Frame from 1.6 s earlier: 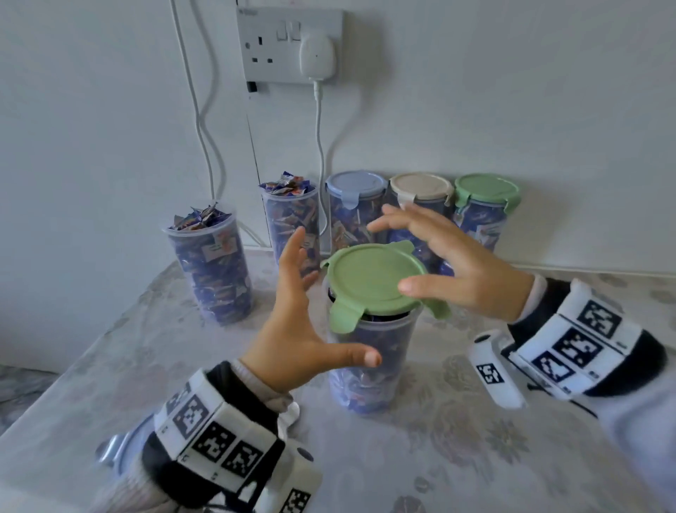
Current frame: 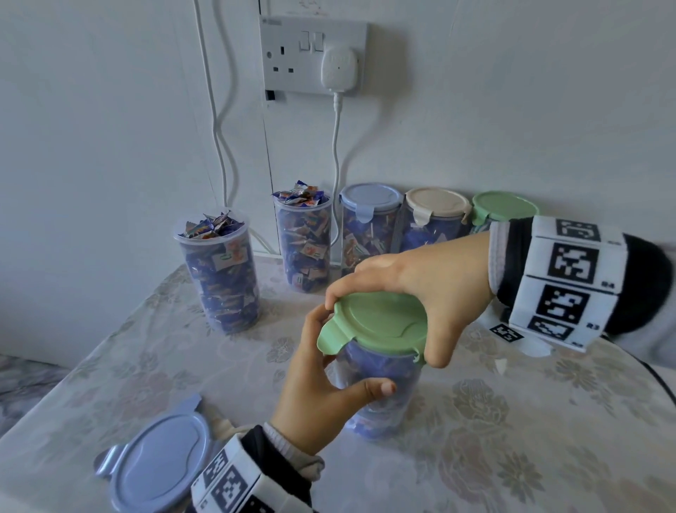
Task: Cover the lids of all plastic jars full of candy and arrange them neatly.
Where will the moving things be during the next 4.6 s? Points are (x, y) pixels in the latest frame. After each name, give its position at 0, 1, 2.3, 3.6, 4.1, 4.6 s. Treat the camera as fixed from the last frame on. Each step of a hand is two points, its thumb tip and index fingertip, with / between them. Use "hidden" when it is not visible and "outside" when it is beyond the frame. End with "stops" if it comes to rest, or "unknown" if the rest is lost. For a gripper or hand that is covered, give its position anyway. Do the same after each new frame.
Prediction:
green clip lid: (382, 320) (388, 322) (405, 319) (414, 323) (411, 328) (450, 319)
clear plastic jar of candy: (378, 389) (384, 392) (397, 390) (403, 399) (402, 401) (423, 401)
left hand: (393, 382)/(350, 303) (403, 394)/(359, 311) (410, 395)/(370, 321) (436, 406)/(386, 318) (436, 403)/(386, 314) (469, 420)/(430, 315)
right hand: (397, 374)/(330, 288) (403, 366)/(330, 283) (422, 346)/(346, 285) (416, 366)/(350, 280) (438, 377)/(355, 289) (494, 372)/(482, 281)

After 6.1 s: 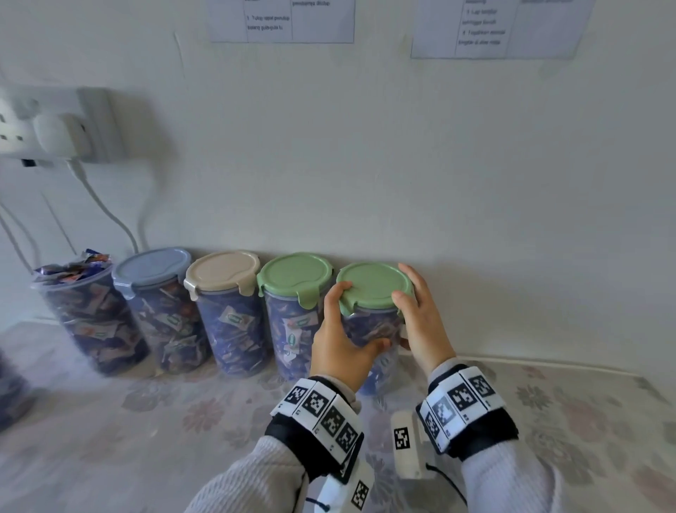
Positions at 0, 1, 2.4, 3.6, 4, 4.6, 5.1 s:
clear plastic jar of candy: (374, 338) (361, 330) stops
clear plastic jar of candy: (11, 391) (11, 391) outside outside outside outside outside
left hand: (390, 342)/(354, 283) (229, 374)/(225, 361) outside outside outside outside outside
right hand: (392, 290)/(394, 263) (285, 360)/(297, 337) outside outside outside outside outside/(2, 437)

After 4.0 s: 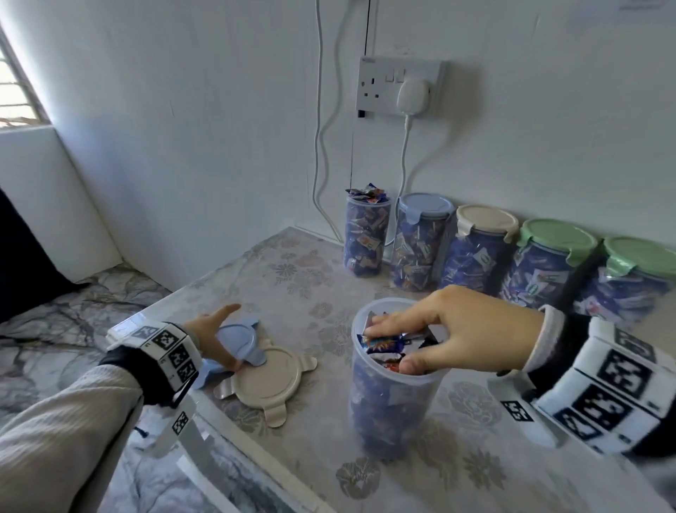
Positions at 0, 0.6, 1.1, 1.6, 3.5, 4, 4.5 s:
clear plastic jar of candy: (393, 389) (393, 388) (395, 401) (403, 406) (400, 411) (398, 409) (396, 404)
blue clip lid: (229, 345) (272, 287) (401, 328) (401, 327) (398, 336) stops
left hand: (240, 363)/(235, 305) (287, 305)/(287, 267) (415, 364)/(418, 288) (433, 384)/(351, 280) (419, 425)/(368, 334) (408, 418)/(364, 331) (399, 407)/(359, 331)
right hand: (396, 362)/(358, 326) (383, 359)/(347, 332) (516, 290)/(482, 266) (415, 359)/(386, 276) (362, 384)/(405, 313) unknown

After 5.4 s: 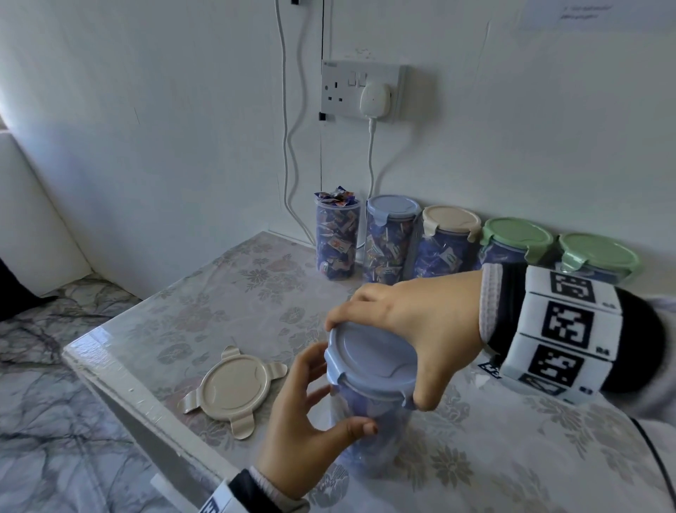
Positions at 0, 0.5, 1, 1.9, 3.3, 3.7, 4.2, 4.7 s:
clear plastic jar of candy: (373, 421) (386, 421) (386, 424) (476, 441) (665, 327) (672, 320) (651, 327) (651, 327)
blue clip lid: (375, 354) (390, 344) (394, 356) (501, 361) outside outside outside outside
left hand: (382, 429)/(339, 344) (397, 440)/(352, 346) (401, 442)/(356, 350) (508, 468)/(474, 350) outside/(665, 267) outside/(671, 258) (569, 288)/(590, 281) (323, 218)/(318, 193)
right hand: (416, 408)/(321, 323) (336, 384)/(411, 335) (434, 413)/(340, 329) (540, 439)/(549, 326) outside outside (633, 300)/(624, 316) (347, 225)/(352, 212)

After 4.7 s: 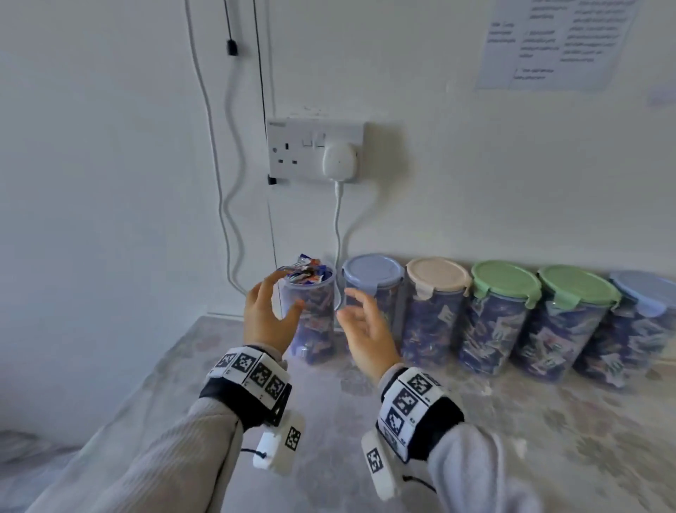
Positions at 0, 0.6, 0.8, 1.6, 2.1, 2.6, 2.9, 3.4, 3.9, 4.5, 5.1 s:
clear plastic jar of candy: (311, 315) (302, 315) (297, 333) (359, 464) (362, 474) (364, 471) (362, 469) (365, 469) (366, 470) (373, 474) (384, 492)
left hand: (300, 302)/(286, 273) (302, 293)/(286, 263) (297, 304)/(287, 278) (356, 468)/(347, 375) (365, 475)/(344, 363) (362, 468)/(337, 360) (363, 467)/(338, 360) (367, 469)/(339, 365) (368, 466)/(336, 363) outside outside/(253, 480)
right hand: (338, 311)/(339, 292) (308, 297)/(318, 266) (308, 306)/(315, 275) (412, 463)/(398, 405) (370, 432)/(337, 383) (358, 430)/(334, 403) (347, 426)/(325, 411) (355, 444)/(351, 400) (350, 433)/(388, 427) (352, 436)/(332, 418) (430, 419)/(386, 420)

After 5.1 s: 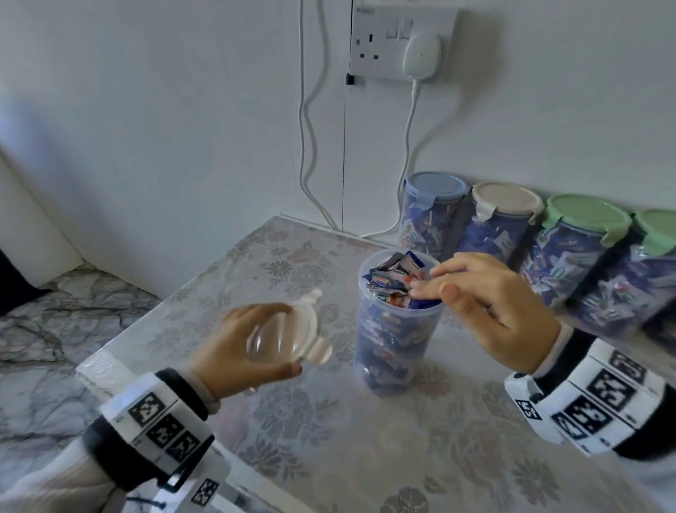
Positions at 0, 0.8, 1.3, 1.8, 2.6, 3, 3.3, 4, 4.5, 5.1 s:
clear plastic jar of candy: (394, 330) (391, 337) (392, 341) (390, 339) (386, 339) (380, 333) (378, 332) (374, 325) (383, 330) (381, 330)
beige clip lid: (285, 335) (404, 270) (401, 271) (397, 271) (396, 281) (386, 271) (386, 264) (380, 264) (398, 263) (393, 269)
left hand: (303, 371)/(297, 312) (410, 313)/(381, 205) (401, 346)/(357, 259) (396, 336)/(372, 273) (396, 337)/(372, 274) (400, 364)/(357, 282) (383, 334)/(359, 276) (373, 327)/(356, 266) (390, 332)/(369, 268) (388, 331)/(369, 267)
right hand: (447, 279)/(410, 286) (462, 250)/(443, 212) (394, 310)/(365, 255) (422, 320)/(360, 259) (401, 330)/(358, 256) (331, 290)/(400, 263) (394, 282)/(335, 244) (384, 307)/(344, 244) (357, 256)/(356, 232) (405, 313)/(354, 244)

